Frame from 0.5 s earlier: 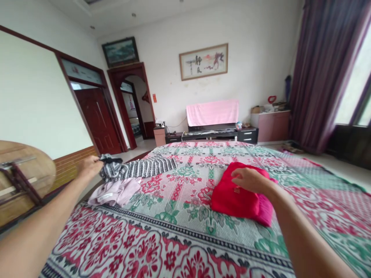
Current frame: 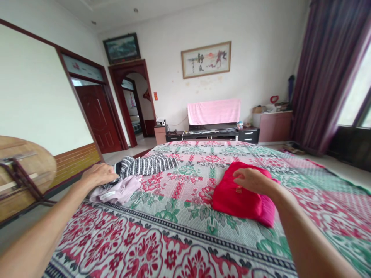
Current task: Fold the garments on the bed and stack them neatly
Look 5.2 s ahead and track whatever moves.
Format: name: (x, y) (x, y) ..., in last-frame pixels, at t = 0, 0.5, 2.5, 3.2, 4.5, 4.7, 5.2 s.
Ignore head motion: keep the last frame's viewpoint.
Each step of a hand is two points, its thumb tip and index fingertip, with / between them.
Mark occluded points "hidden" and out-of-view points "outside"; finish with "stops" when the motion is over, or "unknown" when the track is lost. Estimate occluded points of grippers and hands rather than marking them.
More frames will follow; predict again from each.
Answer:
black and white striped sweater: (139, 166) (137, 166) hidden (119, 168) stops
red shirt with lettering: (237, 193) (237, 193) (235, 191) (229, 184) (162, 192) (162, 192) (157, 160)
right hand: (238, 180)/(235, 181) (242, 180)/(240, 176) (245, 183)/(245, 183) (231, 160)/(230, 163) (235, 188)/(231, 188) stops

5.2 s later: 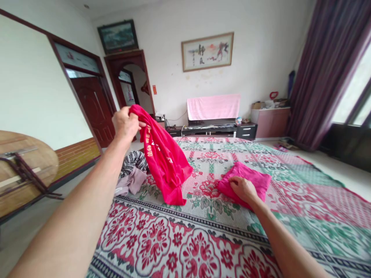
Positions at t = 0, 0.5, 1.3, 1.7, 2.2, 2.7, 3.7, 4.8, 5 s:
red shirt with lettering: (164, 158) (165, 185) (120, 168) (121, 171) stops
magenta T-shirt with cartoon duck print: (246, 182) (246, 182) (246, 182) (246, 182) (246, 182) (230, 181) (223, 201) (209, 197) (202, 189)
left hand: (139, 113)/(140, 112) (151, 120)/(153, 118) (103, 174)/(101, 177) unknown
right hand: (232, 182)/(228, 182) (232, 182)/(228, 181) (231, 182)/(227, 182) (229, 181)/(227, 183) (228, 185)/(226, 185) (216, 181)/(214, 184) (216, 200)/(216, 205) (214, 189)/(209, 183) (228, 182)/(221, 179)

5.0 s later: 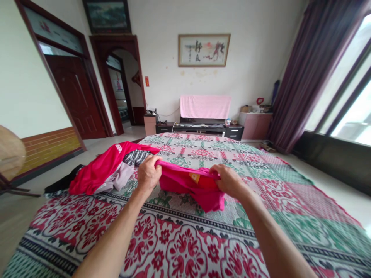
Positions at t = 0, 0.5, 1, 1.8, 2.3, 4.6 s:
magenta T-shirt with cartoon duck print: (192, 185) (192, 148) (183, 158) (181, 148) (183, 162) (94, 176)
left hand: (156, 164)/(161, 160) (155, 125)/(160, 118) (152, 123)/(159, 120) (146, 76)/(142, 83) (182, 114)/(179, 118) (94, 198)/(78, 210)
right hand: (218, 179)/(211, 176) (217, 137)/(219, 140) (220, 124)/(215, 123) (217, 98)/(211, 100) (206, 100)/(205, 91) (241, 180)/(237, 178)

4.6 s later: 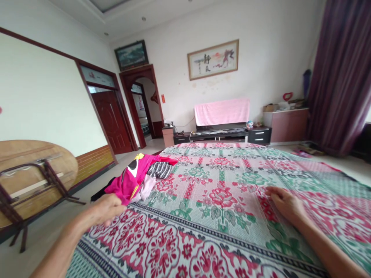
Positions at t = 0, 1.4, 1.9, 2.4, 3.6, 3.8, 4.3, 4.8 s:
magenta T-shirt with cartoon duck print: (132, 176) (132, 176) (132, 176) (132, 176) (132, 176) (132, 176) (123, 190) (163, 190)
left hand: (125, 207)/(113, 217) (202, 205)/(205, 206) (202, 205)/(205, 206) (201, 206)/(205, 206) (152, 181)/(152, 175) (141, 184)/(135, 175) (133, 183)/(132, 180) (189, 189)/(192, 188)
right hand: (271, 192)/(266, 190) (248, 200)/(245, 200) stops

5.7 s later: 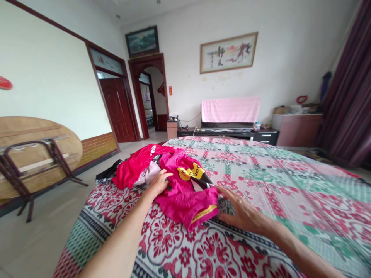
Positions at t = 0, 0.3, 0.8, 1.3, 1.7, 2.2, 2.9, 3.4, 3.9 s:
magenta T-shirt with cartoon duck print: (184, 189) (185, 189) (214, 183) (224, 187) (223, 186) (220, 184) (223, 183) (220, 182) (218, 181)
left hand: (166, 182)/(172, 174) (169, 180)/(174, 180) (181, 176)/(184, 176) (195, 191)/(199, 189) (172, 187)/(183, 184) (172, 177)/(176, 176) (171, 176)/(173, 175) (166, 179)/(168, 178) (163, 176)/(166, 174)
right hand: (222, 212)/(215, 186) (215, 207)/(207, 192) (250, 175)/(248, 170) (284, 175)/(281, 170) (263, 189)/(257, 186) (269, 205)/(260, 206) (290, 187)/(275, 184) (254, 200)/(258, 201) (261, 186)/(253, 187)

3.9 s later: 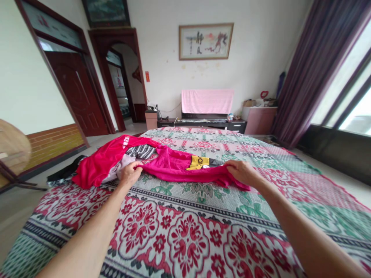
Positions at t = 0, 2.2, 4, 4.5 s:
magenta T-shirt with cartoon duck print: (194, 168) (199, 171) (189, 176) (217, 96)
left hand: (139, 168)/(142, 166) (137, 172)/(141, 168) (141, 112)/(140, 108) (154, 105)/(154, 102)
right hand: (229, 168)/(223, 169) (235, 196)/(238, 189) (268, 111)/(267, 113) (305, 48)/(299, 46)

